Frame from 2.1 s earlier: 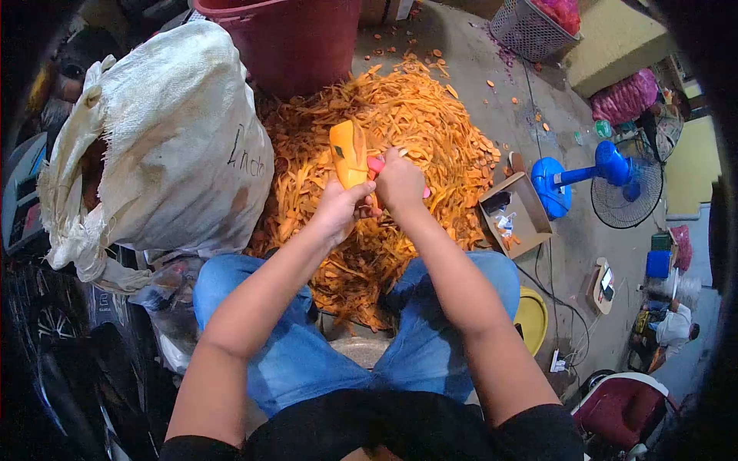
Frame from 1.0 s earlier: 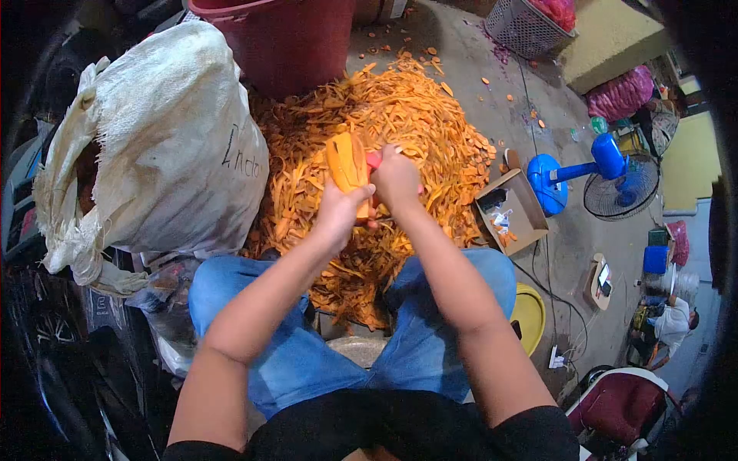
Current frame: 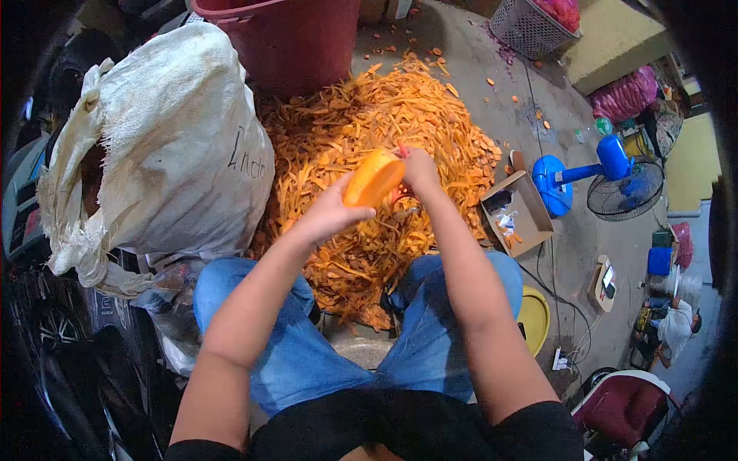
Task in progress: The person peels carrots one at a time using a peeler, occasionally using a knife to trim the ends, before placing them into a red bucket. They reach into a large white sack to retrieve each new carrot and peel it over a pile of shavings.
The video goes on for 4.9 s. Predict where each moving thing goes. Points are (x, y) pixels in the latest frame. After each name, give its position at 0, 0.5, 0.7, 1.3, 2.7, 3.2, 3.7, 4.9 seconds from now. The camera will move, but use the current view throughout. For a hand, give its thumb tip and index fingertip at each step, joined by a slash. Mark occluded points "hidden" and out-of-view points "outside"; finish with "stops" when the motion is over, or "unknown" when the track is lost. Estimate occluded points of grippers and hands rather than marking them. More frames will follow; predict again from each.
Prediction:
thick peeled carrot: (372, 181) (347, 166) (342, 168) (345, 168) (343, 170) (349, 167) (367, 188) (382, 202)
red-handled knife: (401, 152) (384, 159) (376, 169) (377, 169) (387, 158) (387, 164) (397, 174) hidden
orange-red plastic peeler: (400, 194) (395, 200) (390, 202) (390, 201) (397, 192) (396, 195) (404, 204) (400, 223)
left hand: (376, 209)/(370, 177) (367, 177)/(356, 162) (363, 172)/(360, 164) (365, 173)/(361, 168) (365, 169)/(361, 165) (370, 176)/(365, 162) (385, 203)/(384, 183) (384, 212)/(381, 179)
right hand: (395, 157)/(398, 159) (392, 170)/(399, 168) (392, 178)/(394, 173) (389, 178)/(389, 171) (392, 171)/(394, 164) (395, 175)/(393, 166) (395, 179)/(394, 169) (392, 191)/(400, 191)

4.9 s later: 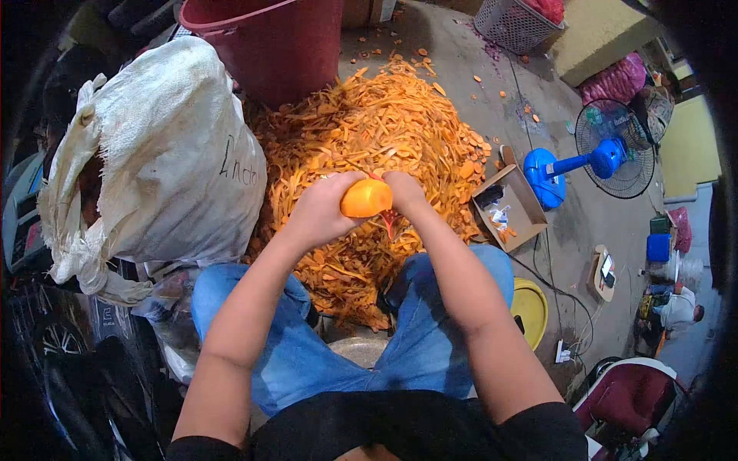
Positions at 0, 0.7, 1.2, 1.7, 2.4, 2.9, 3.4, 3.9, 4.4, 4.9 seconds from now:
thick peeled carrot: (366, 199) outside hidden hidden hidden hidden hidden hidden hidden hidden
red-handled knife: hidden (374, 163) (372, 159) (374, 165) (364, 171) (371, 167) (368, 170) (364, 173) stops
orange-red plastic peeler: (389, 221) (385, 200) (385, 199) (389, 203) (383, 206) (386, 202) (384, 203) stops
left hand: (368, 209)/(363, 178) outside (133, 143)/(139, 137) (119, 181)/(119, 172) (108, 162)/(119, 157) (79, 147)/(102, 135) (120, 153)/(131, 156) (130, 152)/(139, 152) (108, 139)/(117, 135) (144, 136)/(147, 134)

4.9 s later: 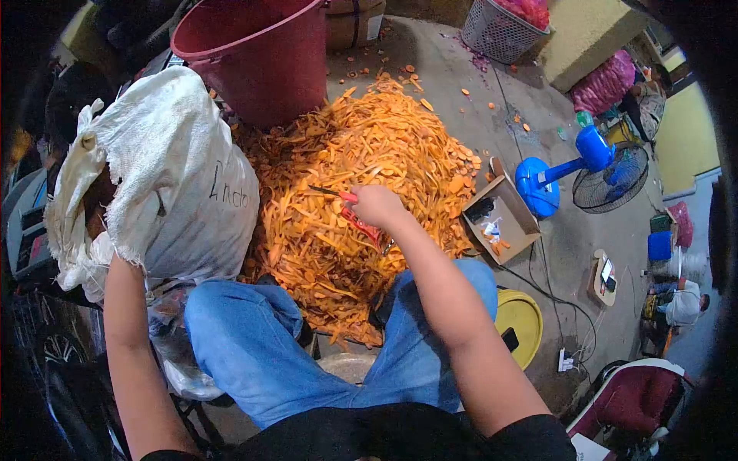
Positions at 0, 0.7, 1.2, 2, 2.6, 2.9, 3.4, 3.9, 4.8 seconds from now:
long tapered carrot: hidden hidden (74, 255) (316, 206) (331, 224) (345, 228) (328, 230) (323, 229) (348, 234)
red-handled knife: (341, 195) (334, 195) (348, 179) (410, 150) (365, 151) (424, 144) (357, 159) (348, 164) (452, 134)
orange-red plastic peeler: (362, 226) (356, 225) (363, 215) (382, 180) (329, 193) (393, 156) (328, 191) (318, 198) (419, 143)
left hand: (140, 162)/(143, 159) (154, 145)/(154, 140) (74, 284)/(72, 227) (309, 187)/(326, 198) (315, 190)/(338, 191) (332, 201)/(354, 211) (320, 193)/(341, 203) (313, 187)/(336, 192) (335, 209)/(351, 225)
right hand: (354, 206)/(356, 202) (347, 210)/(351, 205) (358, 194)/(362, 192) (391, 151)/(384, 159) (346, 154)/(346, 171) (418, 132)/(405, 137) (344, 152)/(348, 164) (341, 157)/(342, 168) (444, 123)/(435, 128)

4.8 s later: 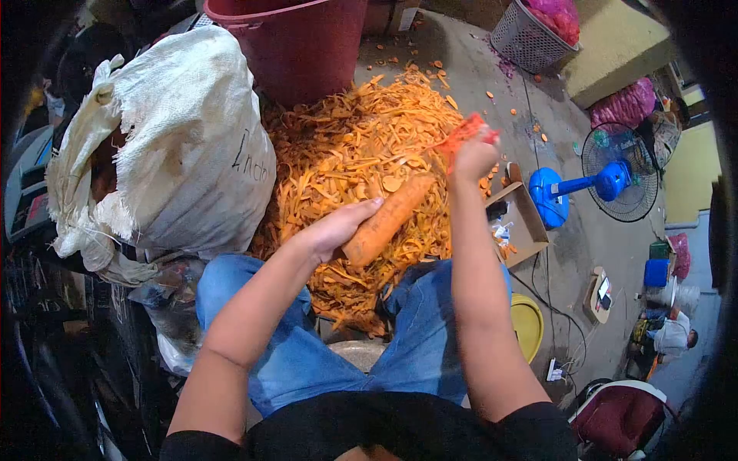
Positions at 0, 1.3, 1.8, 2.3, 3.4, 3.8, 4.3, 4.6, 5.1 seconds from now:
long tapered carrot: (387, 220) (384, 216) (377, 216) (362, 219) (360, 210) (385, 224) (367, 222) (386, 224) (361, 195)
red-handled knife: (491, 136) (506, 138) (464, 133) (401, 152) (440, 140) (510, 137) (429, 145) (498, 141) (495, 132)
orange-red plastic peeler: (458, 139) (462, 143) (430, 141) (366, 183) (386, 169) (467, 143) (392, 165) (464, 142) (448, 145)
left hand: (378, 194)/(390, 211) (374, 184)/(392, 203) (372, 187)/(390, 207) (352, 171)/(375, 180) (359, 175)/(380, 188) (377, 195)/(393, 217) (366, 179)/(387, 198) (379, 199)/(396, 224) (350, 175)/(372, 191)
right hand: (485, 124)/(475, 127) (484, 130)/(474, 137) (457, 120)/(449, 130) (386, 149)/(386, 154) (421, 134)/(410, 144) (491, 126)/(482, 134) (422, 135)/(415, 143) (492, 130)/(481, 138) (477, 125)/(471, 134)

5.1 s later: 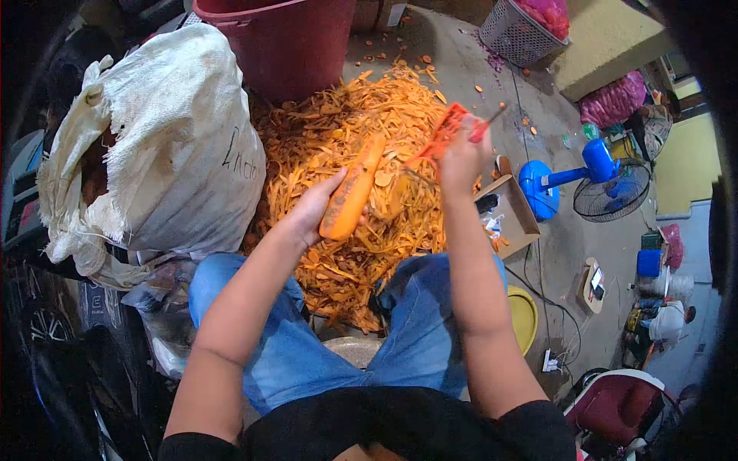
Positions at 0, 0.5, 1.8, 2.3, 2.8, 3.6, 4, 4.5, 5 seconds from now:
long tapered carrot: (353, 189) (353, 224) (357, 217) (359, 196) (349, 189) (375, 211) (355, 200) (349, 186) (346, 184)
red-handled knife: (485, 124) (392, 145) (403, 142) (484, 125) (438, 129) (468, 129) (447, 122) (438, 123) (420, 131)
orange-red plastic peeler: (439, 138) (354, 185) (363, 179) (434, 140) (391, 156) (431, 137) (398, 146) (393, 148) (389, 150)
left hand: (342, 170)/(364, 186) (343, 172)/(368, 177) (347, 179)/(372, 186) (362, 186)/(371, 192) (340, 170)/(361, 179) (369, 185)/(389, 207) (347, 175)/(366, 193) (336, 164)/(359, 176) (338, 163)/(357, 175)
right hand: (468, 118)/(462, 127) (374, 146)/(372, 158) (386, 144)/(384, 158) (460, 122)/(448, 133) (418, 127)/(408, 145) (455, 122)/(448, 130) (438, 119)/(429, 128) (424, 119)/(417, 129) (410, 124)/(411, 125)

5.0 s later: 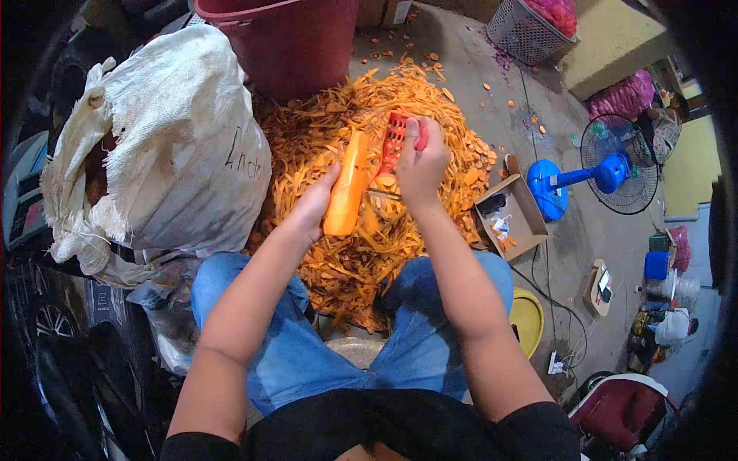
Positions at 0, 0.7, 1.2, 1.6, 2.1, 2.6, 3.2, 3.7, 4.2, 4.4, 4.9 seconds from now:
long tapered carrot: (348, 184) (355, 215) (372, 219) (357, 210) (346, 188) (352, 222) (373, 228) (350, 205) (340, 164) (338, 166) (339, 184)
red-handled knife: (423, 130) (389, 147) (458, 129) (493, 118) (423, 125) (390, 141) (452, 124) (484, 111) (370, 159) (370, 158) (380, 185)
orange-red plastic peeler: (391, 150) (356, 181) (422, 143) (445, 135) (374, 164) (352, 186) (415, 141) (437, 133) (381, 204) (377, 201) (378, 214)
left hand: (340, 163)/(359, 175) (342, 172)/(368, 175) (366, 188)/(385, 206) (364, 205)/(371, 206) (338, 167)/(360, 177) (337, 177)/(362, 179) (366, 199)/(387, 222) (366, 225)/(360, 204) (343, 183)/(330, 166) (339, 181)/(327, 167) (354, 193)/(345, 171)
right hand: (413, 123)/(414, 124) (379, 142)/(375, 156) (445, 122)/(442, 133) (476, 111)/(463, 125) (400, 126)/(395, 143) (373, 142)/(371, 158) (441, 117)/(438, 125) (460, 108)/(452, 120) (385, 178)/(387, 175) (380, 174)/(381, 172) (375, 199)/(382, 202)

